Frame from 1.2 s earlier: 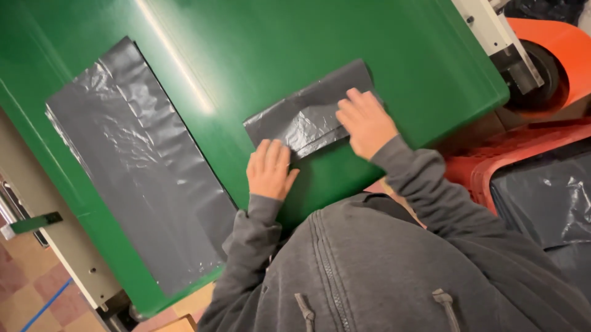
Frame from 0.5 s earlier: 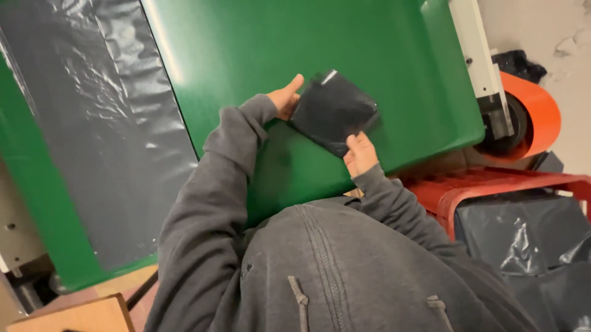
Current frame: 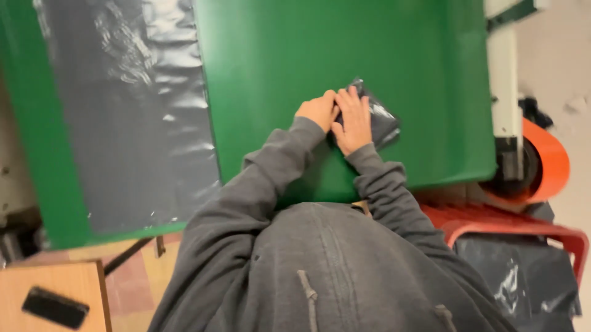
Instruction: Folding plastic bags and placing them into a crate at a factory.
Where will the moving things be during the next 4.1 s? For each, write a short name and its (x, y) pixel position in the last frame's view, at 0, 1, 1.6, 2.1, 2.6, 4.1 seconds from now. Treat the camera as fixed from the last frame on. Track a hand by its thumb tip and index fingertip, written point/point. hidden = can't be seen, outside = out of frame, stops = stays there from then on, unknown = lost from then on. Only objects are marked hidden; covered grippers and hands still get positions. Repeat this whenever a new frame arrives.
dark gray plastic bag: (371, 116) (351, 124) stops
dark gray plastic bag: (132, 101) (132, 101) (147, 95) (175, 74) (169, 55) (219, 122)
left hand: (338, 107)/(330, 104) (184, 193)/(169, 159) (136, 187)/(133, 174) (112, 26)/(110, 26) (110, 14)/outside (192, 102)/(198, 112)
right hand: (331, 125)/(335, 96) (213, 194)/(209, 155) (228, 177)/(225, 168) (237, 42)/(245, 41) (219, 31)/(228, 11) (240, 145)/(239, 139)

